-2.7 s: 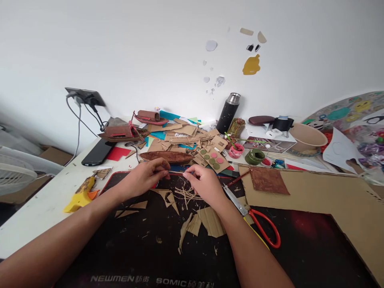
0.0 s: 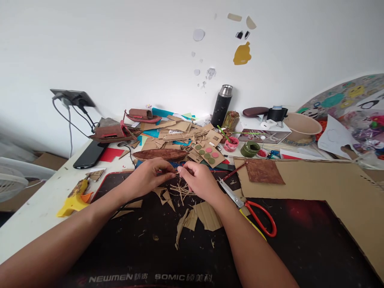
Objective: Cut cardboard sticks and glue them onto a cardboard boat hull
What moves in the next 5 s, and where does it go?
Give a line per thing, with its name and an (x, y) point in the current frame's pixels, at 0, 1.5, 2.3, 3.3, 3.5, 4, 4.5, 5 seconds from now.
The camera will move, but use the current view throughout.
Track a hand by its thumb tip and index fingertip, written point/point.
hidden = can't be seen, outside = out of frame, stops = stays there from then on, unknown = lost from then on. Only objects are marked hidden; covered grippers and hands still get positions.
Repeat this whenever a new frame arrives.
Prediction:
thin cardboard stick: (177, 174) (179, 175) (180, 177) (181, 174) (182, 174) (182, 169) (169, 156) (167, 148)
brown cardboard boat hull: (161, 154) (161, 154) (167, 154) (161, 141) (159, 147) (159, 155) (162, 158) (161, 160)
left hand: (176, 173)/(174, 176) (184, 172)/(178, 181) (172, 155)/(176, 157) (167, 130)/(163, 135) (161, 129)/(156, 135) (158, 136)/(153, 146) (163, 140)/(159, 149) (164, 138)/(166, 146)
right hand: (178, 168)/(181, 178) (178, 168)/(179, 170) (181, 166)/(182, 170) (180, 165)/(182, 169) (180, 164)/(183, 167) (182, 155)/(188, 163) (168, 142)/(173, 150) (167, 136)/(171, 143)

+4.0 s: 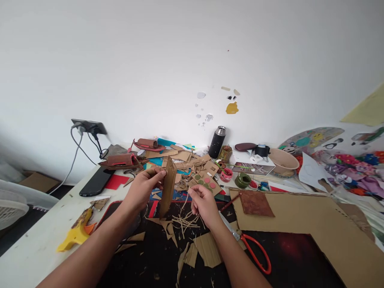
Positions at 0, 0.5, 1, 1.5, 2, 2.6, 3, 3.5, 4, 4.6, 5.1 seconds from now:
thin cardboard stick: (186, 200) (178, 190) (177, 183) (177, 182) (178, 183) (179, 181) (180, 179) (179, 179) (181, 181) (183, 188) (183, 188)
brown cardboard boat hull: (168, 187) (171, 190) (170, 193) (176, 197) (177, 195) (179, 194) (179, 192) (180, 193) (180, 197) (184, 201) (183, 203)
left hand: (170, 173)/(163, 179) (174, 175)/(169, 182) (176, 175)/(175, 180) (178, 175)/(177, 180) (178, 174)/(178, 175) (180, 180)/(182, 176) (181, 180)/(183, 177) (181, 181)/(182, 180) (182, 184)/(179, 187) (185, 187)/(181, 191) (185, 188)/(182, 192)
right hand: (187, 187)/(190, 194) (179, 178)/(182, 185) (178, 173)/(180, 178) (179, 171)/(181, 177) (179, 172)/(181, 178) (181, 170)/(182, 174) (182, 169)/(184, 173) (182, 168)/(185, 173) (183, 173)/(185, 171) (184, 174)/(187, 173) (183, 174)/(187, 176)

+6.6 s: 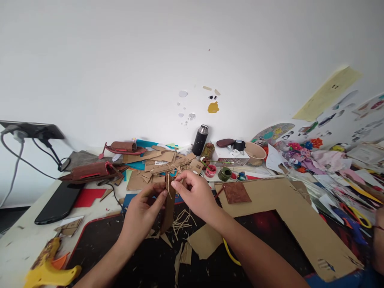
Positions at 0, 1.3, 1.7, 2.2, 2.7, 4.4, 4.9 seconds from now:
thin cardboard stick: (169, 188) (182, 193) (185, 207) (183, 213) (184, 214) (176, 221) (176, 222)
brown cardboard boat hull: (169, 205) (160, 202) (137, 192) (155, 187) (158, 185) (145, 196) (145, 196)
yellow hot glue gun: (48, 269) (48, 269) (48, 269) (48, 269) (48, 269) (50, 265) (67, 232)
left hand: (169, 191)/(168, 189) (158, 185)/(155, 189) (138, 176)/(137, 174) (159, 188)/(163, 189) (165, 187)/(167, 184) (61, 279)/(69, 265) unknown
right hand: (173, 182)/(176, 184) (182, 186)/(187, 194) (186, 197)/(190, 203) (184, 204)/(187, 211) (186, 207)/(189, 214) (177, 211)/(181, 216) (177, 213)/(181, 217)

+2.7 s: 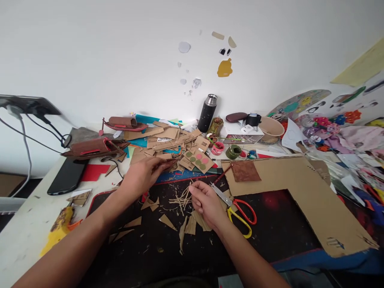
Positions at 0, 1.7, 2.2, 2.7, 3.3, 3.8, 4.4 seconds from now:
thin cardboard stick: (188, 192) (179, 198) (180, 199) (179, 196) (180, 173) (177, 192) hidden
brown cardboard boat hull: (159, 162) (145, 174) stops
yellow hot glue gun: (59, 232) (66, 229) (71, 204) (78, 173) (128, 145) (138, 166) (133, 170)
left hand: (167, 164)/(170, 161) (78, 239)/(85, 228) unknown
right hand: (189, 185)/(193, 192) (180, 189)/(184, 193) (180, 191)/(184, 194) (178, 189)/(182, 193) (182, 164)/(186, 169) (174, 187)/(181, 191) (170, 187)/(174, 190)

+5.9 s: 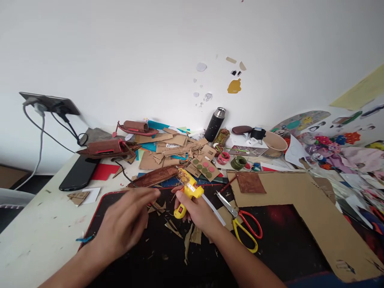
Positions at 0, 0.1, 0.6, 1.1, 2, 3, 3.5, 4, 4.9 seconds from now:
brown cardboard boat hull: (154, 177) (154, 177) (164, 172) (165, 163) (144, 167) (146, 172) (148, 171) (136, 169) (144, 180)
yellow hot glue gun: (189, 190) (192, 189) (190, 194) (189, 190) (188, 172) (184, 172) (184, 176) (192, 169) (190, 170)
left hand: (146, 205)/(162, 192) (152, 190)/(161, 182) (164, 179)/(168, 179) (163, 168)/(163, 172) (142, 164)/(135, 171) (146, 172)/(143, 177) (148, 172)/(143, 178) (135, 176)/(128, 182) (136, 182)/(144, 173)
right hand: (175, 189)/(172, 192) (178, 190)/(175, 192) (177, 195)/(172, 197) (180, 189)/(172, 197) (180, 170)/(173, 180) (176, 169)/(165, 183) (179, 172)/(168, 186) (192, 164)/(172, 173) (189, 165)/(170, 174)

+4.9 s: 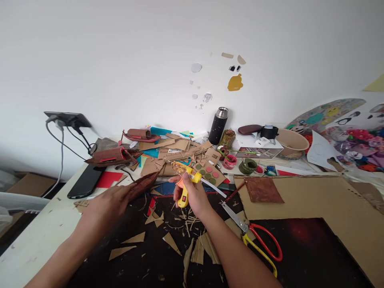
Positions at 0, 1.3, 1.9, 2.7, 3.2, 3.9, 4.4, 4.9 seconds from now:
brown cardboard boat hull: (138, 188) (128, 195) (138, 186) (136, 183) (134, 181) (148, 178) (152, 181) (154, 181)
yellow hot glue gun: (187, 177) (188, 177) (183, 181) (180, 182) (186, 179) stops
left hand: (133, 190)/(142, 180) (180, 233)/(188, 208) (137, 194)/(138, 195) (133, 188)/(135, 191) (134, 178)/(131, 186) (144, 182)/(141, 187) (146, 187)/(144, 192) (148, 189)/(145, 193)
right hand: (184, 171)/(167, 181) (187, 170)/(167, 182) (179, 175)/(166, 190) (175, 177)/(164, 193) (181, 173)/(169, 189) (180, 176)/(171, 192) stops

